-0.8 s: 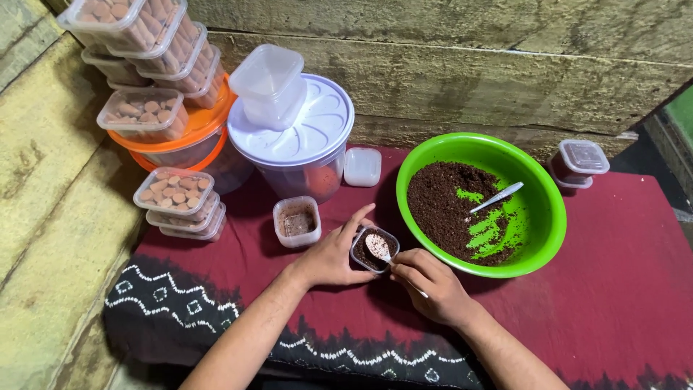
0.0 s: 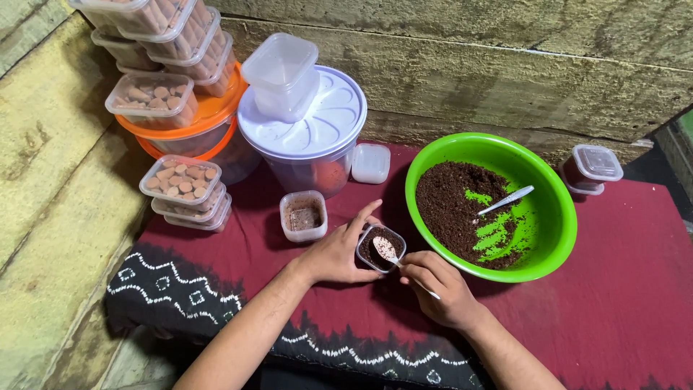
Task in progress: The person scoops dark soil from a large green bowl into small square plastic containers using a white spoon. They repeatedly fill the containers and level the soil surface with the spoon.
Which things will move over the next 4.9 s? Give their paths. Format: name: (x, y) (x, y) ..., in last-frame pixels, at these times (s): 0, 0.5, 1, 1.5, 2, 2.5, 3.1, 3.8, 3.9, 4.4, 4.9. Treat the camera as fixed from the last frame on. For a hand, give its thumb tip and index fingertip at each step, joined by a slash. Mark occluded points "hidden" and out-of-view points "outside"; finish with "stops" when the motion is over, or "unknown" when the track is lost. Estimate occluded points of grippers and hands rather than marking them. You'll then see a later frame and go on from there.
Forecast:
left hand: (381, 278)/(381, 200) (383, 282)/(380, 199) (378, 277)/(380, 201) (376, 277)/(381, 201) (375, 278)/(381, 201) (374, 278)/(381, 202) (384, 276)/(389, 205) (377, 280)/(388, 213) (375, 280)/(386, 214) (378, 279)/(383, 210) (375, 278)/(384, 206)

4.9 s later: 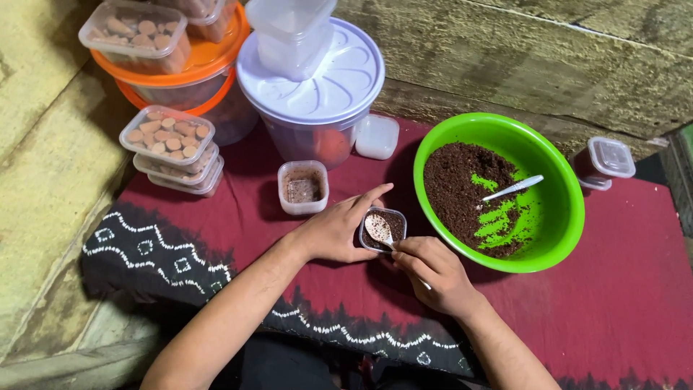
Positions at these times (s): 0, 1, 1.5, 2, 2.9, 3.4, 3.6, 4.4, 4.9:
white plastic spoon: (395, 250) (406, 251) (404, 252) (407, 256) (412, 252) (403, 252) stops
right hand: (393, 258)/(395, 258) (405, 259)/(403, 260) (402, 261)/(401, 258) (408, 263)/(406, 264) (409, 262)/(408, 260) (403, 260)/(400, 258) (399, 265)/(396, 263) (410, 268)/(401, 269) (407, 267)/(400, 268)

